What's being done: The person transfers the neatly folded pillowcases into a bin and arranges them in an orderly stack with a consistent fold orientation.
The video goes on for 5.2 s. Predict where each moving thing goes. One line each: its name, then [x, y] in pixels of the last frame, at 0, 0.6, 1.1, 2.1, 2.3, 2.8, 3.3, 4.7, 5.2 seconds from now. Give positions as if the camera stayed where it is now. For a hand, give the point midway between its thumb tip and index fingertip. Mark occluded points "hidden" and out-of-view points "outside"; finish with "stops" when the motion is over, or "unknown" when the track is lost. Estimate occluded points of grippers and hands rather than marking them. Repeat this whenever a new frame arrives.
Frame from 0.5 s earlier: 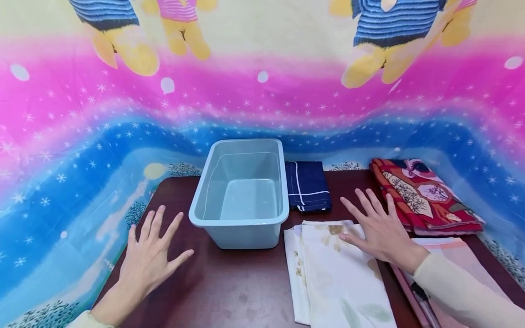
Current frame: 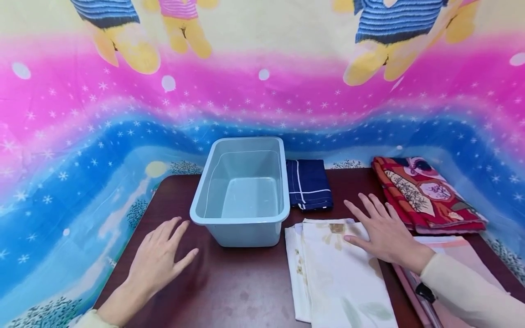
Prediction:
left hand: [193, 238] [210, 240] [232, 248] [276, 255] [281, 253] [287, 253] [290, 255] [312, 254] [322, 269]
right hand: [348, 220] [352, 222] [352, 224] [364, 226] [367, 226] [373, 228] [373, 243] [371, 247] [372, 259]

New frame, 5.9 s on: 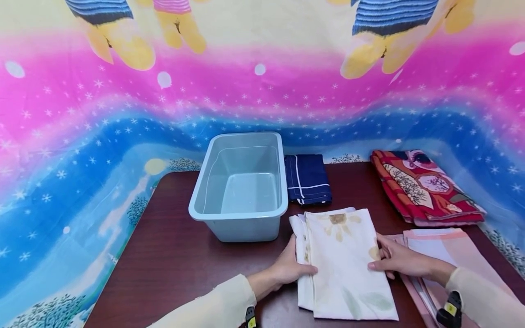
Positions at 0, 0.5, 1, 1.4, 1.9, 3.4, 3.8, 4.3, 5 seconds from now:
white floral folded pillowcase: [342, 261] [340, 261] [341, 259] [346, 256] [350, 247] [338, 214] [323, 210] [307, 202] [285, 191]
left hand: [314, 250] [316, 252] [318, 255] [321, 253] [323, 243] [309, 204] [296, 197] [280, 190] [260, 178]
right hand: [371, 247] [366, 242] [367, 242] [371, 238] [379, 228] [374, 194] [359, 189] [343, 181] [321, 173]

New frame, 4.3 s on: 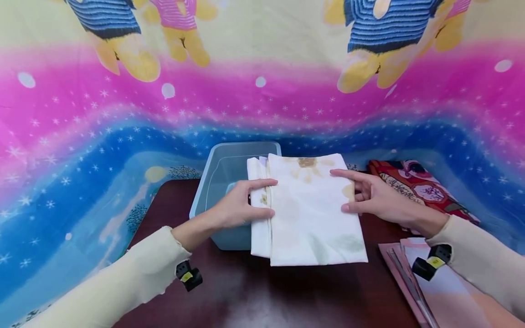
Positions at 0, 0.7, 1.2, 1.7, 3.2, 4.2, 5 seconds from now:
white floral folded pillowcase: [305, 209] [284, 198] [273, 192] [261, 185] [239, 175] [241, 186] [242, 190]
left hand: [280, 197] [260, 185] [251, 179] [241, 174] [224, 168] [227, 180] [229, 185]
right hand: [340, 189] [319, 181] [306, 175] [293, 168] [267, 161] [266, 173] [266, 176]

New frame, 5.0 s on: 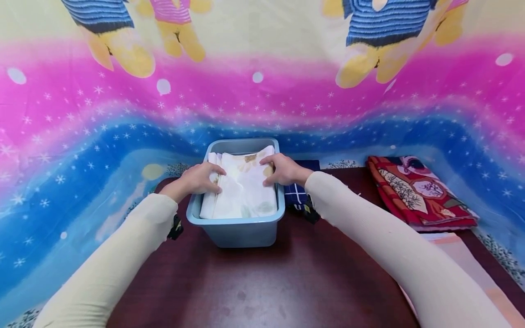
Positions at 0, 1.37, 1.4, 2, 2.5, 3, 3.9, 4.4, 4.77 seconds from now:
white floral folded pillowcase: [240, 188] [244, 201] stops
left hand: [226, 182] [227, 185] [227, 185] [227, 183] [228, 184] [227, 178] [253, 183] [270, 192] [287, 199]
right hand: [264, 174] [264, 175] [264, 175] [262, 174] [262, 174] [263, 170] [281, 173] [300, 186] [314, 185]

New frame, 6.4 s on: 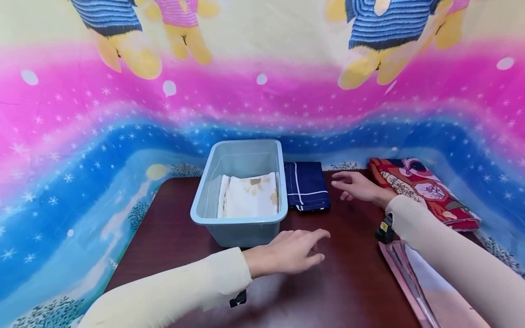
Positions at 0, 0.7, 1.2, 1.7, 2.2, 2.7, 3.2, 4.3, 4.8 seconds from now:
navy folded pillowcase with white stripes: [307, 186] [307, 186] [307, 186] [306, 185] [308, 189] [315, 197] [319, 212] [332, 241] [332, 250]
left hand: [330, 250] [324, 253] [315, 254] [313, 248] [313, 240] [308, 233] [305, 226] [322, 238] [321, 249]
right hand: [335, 180] [325, 181] [324, 184] [326, 189] [329, 192] [334, 196] [339, 214] [343, 232] [345, 240]

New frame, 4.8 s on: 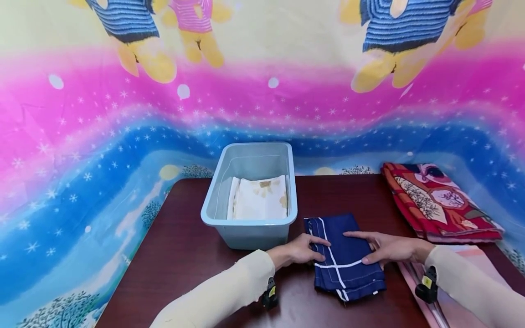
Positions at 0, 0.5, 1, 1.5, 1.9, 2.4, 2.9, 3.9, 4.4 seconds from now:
navy folded pillowcase with white stripes: [343, 256] [342, 258] [343, 258] [345, 259] [350, 252] [354, 244] [347, 233] [308, 209] [290, 198]
left hand: [331, 255] [332, 256] [333, 260] [334, 260] [339, 254] [340, 244] [332, 233] [295, 205] [279, 194]
right hand: [357, 246] [355, 251] [356, 251] [357, 251] [364, 245] [371, 235] [365, 223] [325, 203] [308, 194]

